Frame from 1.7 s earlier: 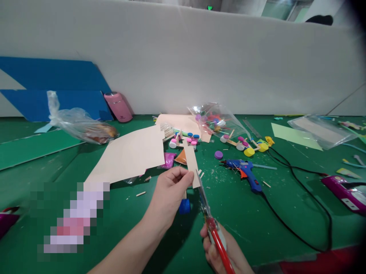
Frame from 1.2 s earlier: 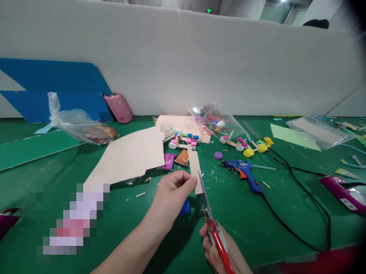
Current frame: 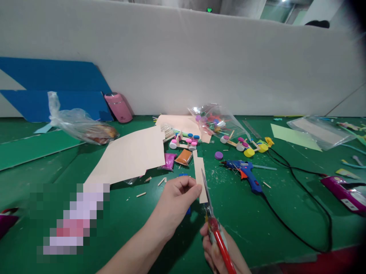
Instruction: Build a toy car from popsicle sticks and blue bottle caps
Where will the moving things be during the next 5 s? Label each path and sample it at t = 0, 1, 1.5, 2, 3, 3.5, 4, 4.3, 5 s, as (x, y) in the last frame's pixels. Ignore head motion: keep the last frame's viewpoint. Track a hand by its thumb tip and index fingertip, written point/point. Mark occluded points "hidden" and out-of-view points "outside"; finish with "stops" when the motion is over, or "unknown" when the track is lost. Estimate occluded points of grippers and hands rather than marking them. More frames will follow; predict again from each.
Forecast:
beige paper strip: (200, 178) (203, 184) (206, 190) (202, 187) (183, 190) (182, 186) stops
red-handled scissors: (212, 219) (213, 218) (215, 218) hidden hidden (221, 199) stops
left hand: (203, 184)/(199, 196) (208, 191)/(201, 204) (212, 198)/(203, 209) (207, 200)/(201, 212) (179, 201)/(181, 205) (179, 215)/(184, 204) (176, 208)/(181, 203) (175, 203)/(180, 199) (183, 188)/(183, 196)

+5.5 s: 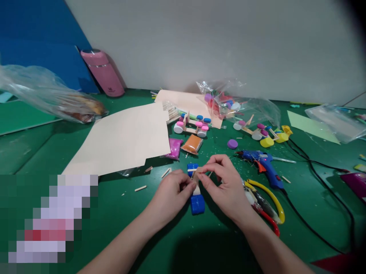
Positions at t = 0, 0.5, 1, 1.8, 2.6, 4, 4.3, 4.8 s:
left hand: (195, 183)/(194, 192) (196, 182)/(192, 192) (194, 182)/(190, 192) (195, 180)/(189, 192) (189, 198)/(195, 195) (186, 198)/(199, 192) (181, 195)/(195, 189) (185, 199)/(200, 195)

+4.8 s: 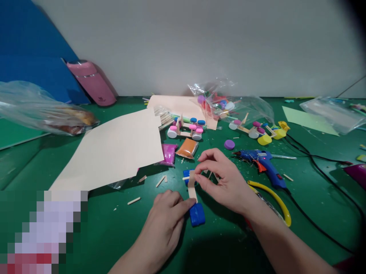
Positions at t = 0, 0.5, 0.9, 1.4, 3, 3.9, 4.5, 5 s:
beige paper strip: (192, 187) (193, 191) (194, 212) (166, 198) (218, 259) (218, 257) stops
blue hot glue gun: (263, 161) (263, 161) (263, 161) (262, 161) (253, 194) (243, 197) (246, 197) (240, 193)
left hand: (182, 210)/(198, 204) (184, 198)/(187, 190) (188, 211)/(200, 207) (169, 181)/(174, 189) (214, 257)/(215, 249) (214, 251)/(218, 244) stops
right hand: (198, 175)/(195, 177) (200, 180)/(195, 179) (206, 208)/(197, 208) (269, 174)/(274, 164) (258, 218)/(247, 201) (253, 224)/(235, 198) (255, 219)/(237, 197) (252, 215)/(234, 194)

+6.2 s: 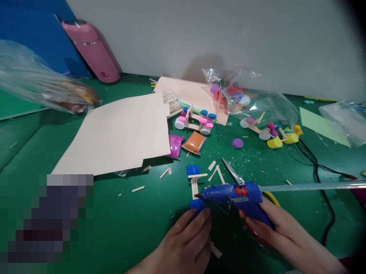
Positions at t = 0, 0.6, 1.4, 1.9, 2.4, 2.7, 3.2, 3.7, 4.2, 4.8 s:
blue hot glue gun: (242, 197) (244, 195) (243, 193) (243, 197) (240, 196) (246, 196) (248, 195) (252, 199) (252, 198) (258, 201)
right hand: (251, 221)/(237, 196) (253, 218)/(239, 198) (251, 213)/(240, 200) (253, 220)/(239, 199) (250, 219)/(236, 199) (256, 219)/(243, 196) (247, 216)/(240, 210) (245, 218)/(238, 210) (246, 217)/(240, 212) (251, 221)/(245, 219)

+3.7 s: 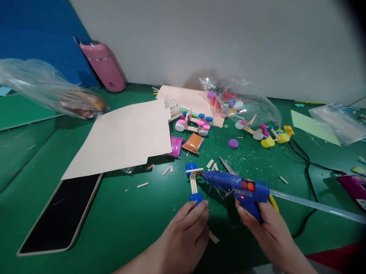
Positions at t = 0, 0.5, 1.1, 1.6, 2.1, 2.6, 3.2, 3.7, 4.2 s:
blue hot glue gun: (246, 190) (245, 189) (250, 190) (237, 190) (238, 193) (233, 194) (234, 194) (240, 194) (235, 192)
right hand: (240, 207)/(234, 201) (240, 205)/(235, 203) (244, 208)/(240, 208) (236, 208)/(232, 206) (235, 211)/(232, 205) (234, 213)/(234, 219) (235, 212)/(230, 197) (241, 210)/(232, 195) (234, 210)/(227, 197)

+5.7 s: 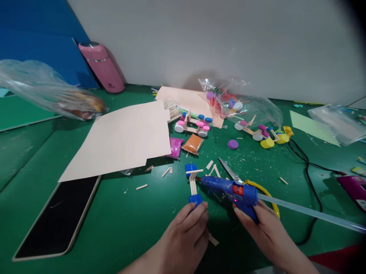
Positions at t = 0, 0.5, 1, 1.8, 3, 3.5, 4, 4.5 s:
beige paper strip: (213, 239) (212, 240) (214, 245) (196, 214) (193, 182) (177, 178) (178, 197) (191, 190)
blue hot glue gun: (238, 193) (238, 187) (266, 159) (259, 161) stops
left hand: (210, 234)/(210, 228) (211, 235)/(211, 228) (207, 238)/(212, 237) (197, 193)/(199, 206) (188, 188)/(190, 186) (180, 185)/(180, 189) (187, 201)/(188, 204) (194, 192)/(197, 195)
right hand: (238, 210)/(232, 207) (239, 205)/(233, 198) (267, 171)/(265, 168) (195, 187)/(193, 187) (196, 167)/(193, 169) (192, 210)/(205, 183) (203, 207)/(208, 186) (207, 207)/(208, 188)

